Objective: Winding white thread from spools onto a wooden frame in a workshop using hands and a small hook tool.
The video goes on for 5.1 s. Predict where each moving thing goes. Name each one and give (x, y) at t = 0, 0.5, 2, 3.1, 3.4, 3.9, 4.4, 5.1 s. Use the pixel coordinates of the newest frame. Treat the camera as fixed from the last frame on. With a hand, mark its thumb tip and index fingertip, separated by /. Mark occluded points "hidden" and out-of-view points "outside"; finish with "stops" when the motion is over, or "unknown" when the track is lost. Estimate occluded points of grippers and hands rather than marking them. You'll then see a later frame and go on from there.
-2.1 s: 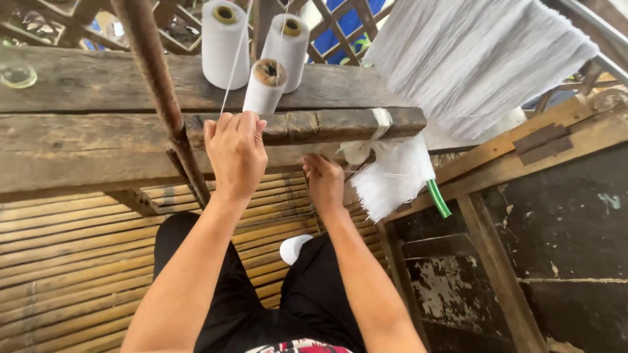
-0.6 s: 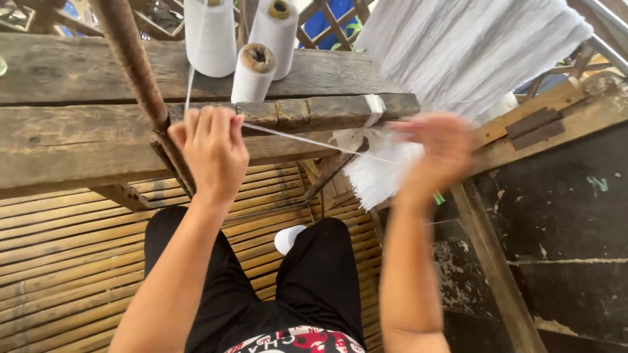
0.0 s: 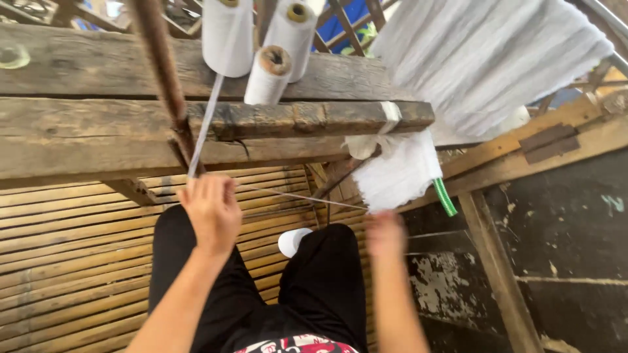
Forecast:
white thread strand: (285, 194) (277, 126) (306, 131) (284, 160) (287, 173) (287, 143) (308, 144) (287, 167)
left hand: (233, 178)/(232, 187) (271, 115)/(266, 129) (266, 106)/(259, 119) (282, 164)/(277, 171) (225, 154)/(221, 164) (287, 148)/(279, 159) (253, 116)/(247, 128) (221, 148)/(219, 157)
right hand: (392, 211)/(389, 219) (309, 155)/(299, 157) (372, 124)/(353, 134) (287, 166)/(282, 163) (465, 212)/(442, 209) (297, 159)/(290, 157) (488, 124)/(485, 140) (485, 203)/(474, 212)

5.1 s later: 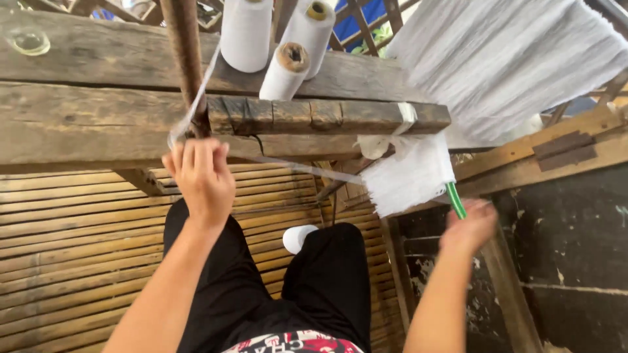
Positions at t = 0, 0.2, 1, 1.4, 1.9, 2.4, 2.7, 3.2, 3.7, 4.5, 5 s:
white thread strand: (289, 165) (311, 134) (311, 138) (291, 167) (322, 131) (300, 192) (316, 144) (294, 198) (308, 128) (323, 133) (210, 133)
left hand: (223, 143)/(222, 152) (268, 106)/(260, 117) (260, 109)/(253, 121) (289, 166)/(284, 178) (275, 101)/(267, 112) (269, 179)/(269, 186) (268, 117)/(258, 128) (284, 191)/(282, 198) (283, 103)/(275, 117) (283, 103)/(275, 115) (243, 165)/(242, 177)
right hand: (488, 207)/(476, 215) (406, 125)/(387, 137) (477, 133)/(465, 131) (285, 176)/(278, 173) (461, 128)/(427, 133) (332, 215)/(332, 205) (495, 136)/(480, 151) (312, 196)/(306, 195) (337, 139)/(329, 140) (405, 142)/(401, 147) (378, 216)/(381, 215)

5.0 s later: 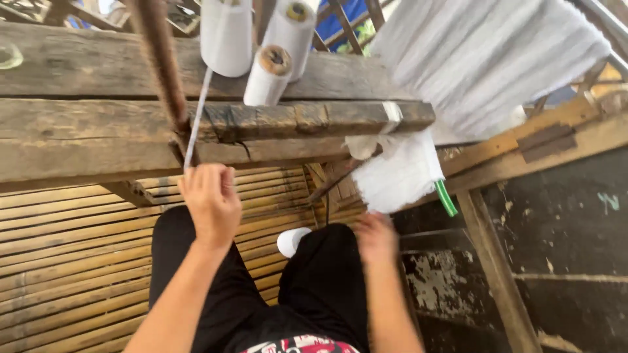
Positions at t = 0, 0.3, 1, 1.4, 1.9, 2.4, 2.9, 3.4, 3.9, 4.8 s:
white thread strand: (194, 137) (294, 168) (294, 170) (291, 131) (276, 128) (308, 196) (277, 131) (303, 205) (309, 130) (252, 158)
left hand: (228, 169)/(228, 181) (286, 156)/(284, 169) (242, 157)/(238, 169) (275, 111)/(265, 121) (268, 112)/(265, 129) (261, 183)/(259, 196) (269, 109)/(260, 119) (298, 198)/(293, 209) (271, 102)/(261, 117) (302, 168)/(299, 182)
right hand: (370, 214)/(372, 213) (314, 208)/(306, 208) (476, 193)/(477, 207) (313, 145)/(306, 150) (274, 170)/(268, 165) (386, 211)/(392, 210) (306, 155)/(301, 160) (312, 200)/(309, 200) (360, 130)/(347, 133) (304, 178)/(293, 173)

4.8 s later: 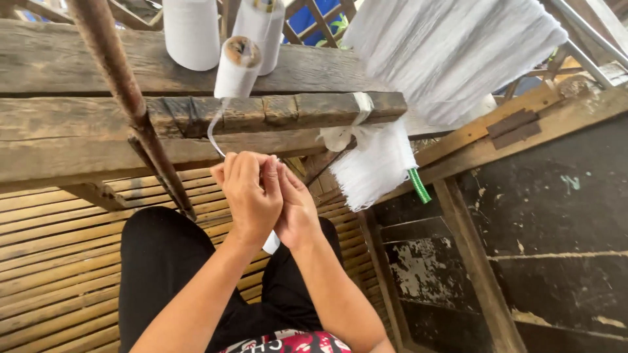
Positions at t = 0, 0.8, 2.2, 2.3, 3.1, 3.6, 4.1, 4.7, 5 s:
white thread strand: (221, 149) (259, 125) (238, 119) (190, 111) (263, 117) (272, 181) (253, 139) (265, 166) (286, 167)
left hand: (272, 157)/(270, 172) (232, 99)/(223, 116) (233, 94)/(228, 109) (240, 123)/(237, 136) (238, 95)/(230, 109) (211, 165)/(210, 178) (243, 115)/(238, 125) (251, 131)/(260, 143) (266, 127)/(271, 144)
right hand: (278, 167)/(266, 163) (283, 137)/(278, 149) (254, 153)/(244, 148) (246, 146)/(235, 137) (288, 131)/(281, 136) (417, 197)/(410, 203) (257, 157)/(255, 162) (269, 211)/(261, 201) (344, 170)/(337, 152)

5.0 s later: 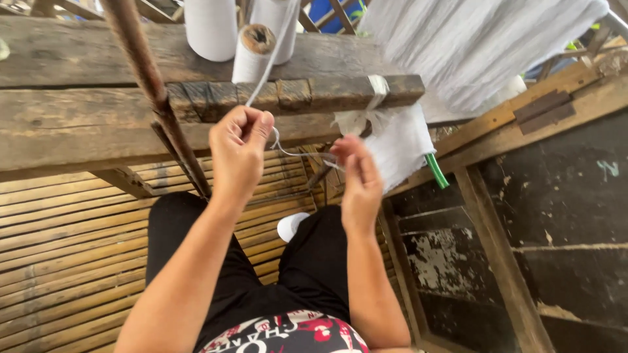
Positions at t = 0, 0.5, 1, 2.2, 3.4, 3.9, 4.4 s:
white thread strand: (289, 153) (287, 153) (278, 150) (310, 156) (330, 164) (324, 159) (333, 166)
left hand: (269, 112)/(273, 128) (246, 95)/(253, 111) (231, 99)/(241, 117) (310, 151)/(313, 149) (306, 155)/(309, 158) (299, 152)/(303, 155) (308, 157)/(310, 160)
right hand: (349, 156)/(341, 138) (367, 159)/(355, 149) (318, 181)/(322, 189) (312, 161)/(310, 161) (376, 166)/(367, 165) (374, 170)/(372, 169) (488, 153)/(484, 156)

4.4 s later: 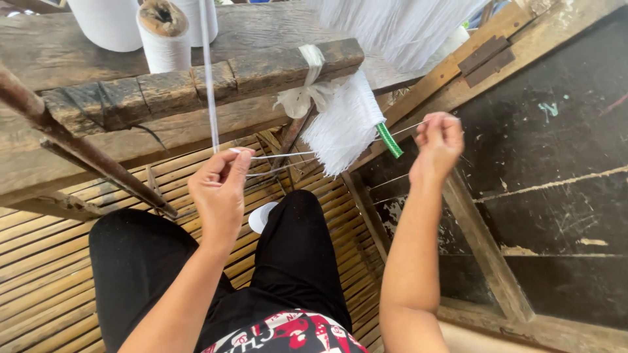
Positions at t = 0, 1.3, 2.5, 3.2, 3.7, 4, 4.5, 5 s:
white thread strand: (283, 155) (302, 164) (303, 167) (300, 158) (284, 161) (226, 137) (197, 106) (173, 99)
left hand: (250, 151)/(254, 154) (312, 164)/(312, 162) (311, 164)/(314, 161) (297, 154)/(299, 150) (275, 156)/(272, 161) (202, 128)/(195, 140) (162, 85)/(152, 102) (151, 81)/(142, 101)
right hand: (439, 115)/(435, 118) (326, 166)/(339, 99) (313, 193)/(325, 124) (295, 168)/(299, 157) (305, 153)/(298, 159) (263, 132)/(253, 140) (238, 112)/(232, 121) (235, 137)/(239, 149)

